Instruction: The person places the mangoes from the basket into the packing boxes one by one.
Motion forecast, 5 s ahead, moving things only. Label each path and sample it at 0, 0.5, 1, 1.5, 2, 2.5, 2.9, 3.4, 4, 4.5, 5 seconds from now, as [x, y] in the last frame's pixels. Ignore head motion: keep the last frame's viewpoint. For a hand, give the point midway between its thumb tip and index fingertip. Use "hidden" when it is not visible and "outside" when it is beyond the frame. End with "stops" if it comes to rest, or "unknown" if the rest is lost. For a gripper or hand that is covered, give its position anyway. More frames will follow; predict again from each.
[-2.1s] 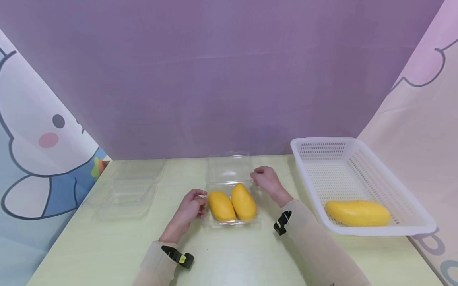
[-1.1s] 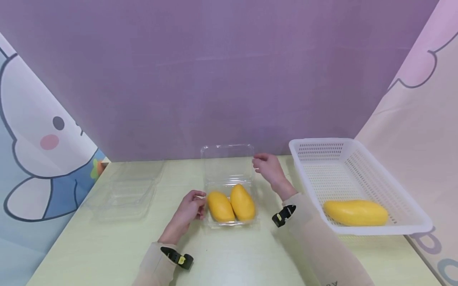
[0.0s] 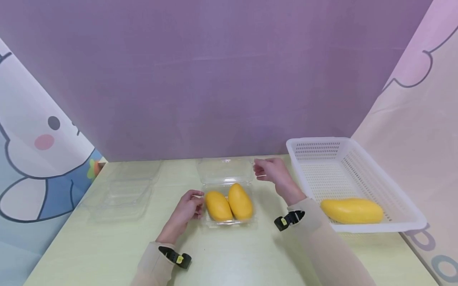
left hand: [203, 197] [202, 197] [200, 194] [201, 195] [200, 197] [200, 197] [200, 197] [200, 197] [201, 197] [200, 198] [199, 207]
right hand: [253, 163] [254, 178] [256, 191] [254, 199] [254, 203] [255, 209] [255, 217] [253, 222] stops

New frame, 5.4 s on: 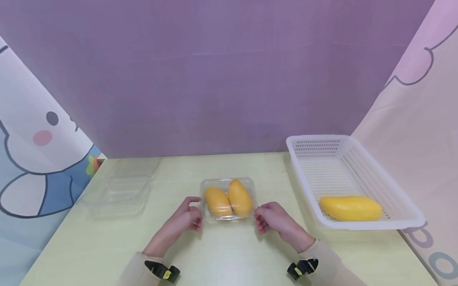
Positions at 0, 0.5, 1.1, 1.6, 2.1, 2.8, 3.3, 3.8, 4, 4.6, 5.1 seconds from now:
clear plastic clamshell box with two small mangoes: [228, 200] [228, 200] [231, 198] [236, 198] [240, 197] [243, 195] [246, 191] [248, 187] [249, 185] [250, 182] [252, 180]
left hand: [199, 207] [201, 207] [206, 207] [210, 205] [214, 205] [197, 197] [169, 183] [135, 176] [120, 177] [94, 179] [86, 185]
right hand: [253, 217] [253, 217] [259, 209] [241, 193] [225, 196] [231, 196] [235, 191] [238, 185] [239, 183] unknown

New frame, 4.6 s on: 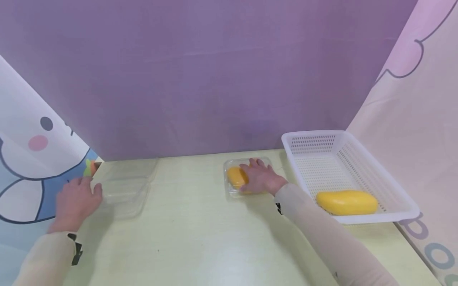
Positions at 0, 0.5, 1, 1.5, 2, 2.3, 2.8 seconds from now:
clear plastic clamshell box with two small mangoes: [247, 180] [249, 178] [249, 178] [249, 178] [251, 176] [256, 173] [256, 173]
clear plastic clamshell box: [122, 190] [122, 190] [127, 190] [133, 192] [142, 192] [148, 192] hidden
left hand: [91, 183] [83, 189] [86, 192] [96, 197] [107, 197] [113, 197] unknown

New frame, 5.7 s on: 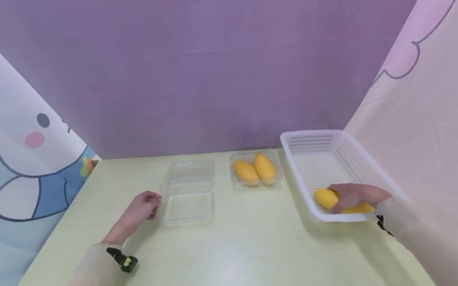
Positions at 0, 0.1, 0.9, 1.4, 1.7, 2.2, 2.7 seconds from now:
large long yellow mango: [344, 201] [344, 201] [338, 189] [334, 181] [328, 175] [315, 170] hidden
right hand: [327, 202] [328, 200] [321, 184] [320, 174] [316, 169] [304, 163] unknown

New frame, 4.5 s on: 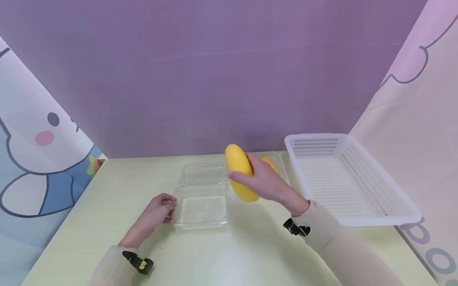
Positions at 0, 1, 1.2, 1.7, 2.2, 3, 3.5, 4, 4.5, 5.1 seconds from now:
large long yellow mango: [242, 173] [220, 183] [216, 186] [208, 196] [204, 202] [203, 207] stops
right hand: [232, 167] [210, 176] [207, 179] [198, 191] [194, 199] [191, 207] [192, 207] [201, 191] [215, 186] [219, 175]

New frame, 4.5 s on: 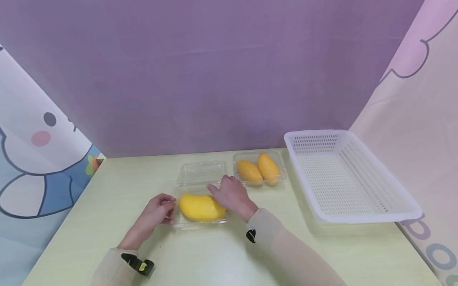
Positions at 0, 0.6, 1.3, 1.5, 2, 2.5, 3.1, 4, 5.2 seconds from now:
right hand: [214, 185] [218, 174] [223, 165] [222, 164] [225, 158] [228, 157] [227, 171] [230, 195] [228, 201]

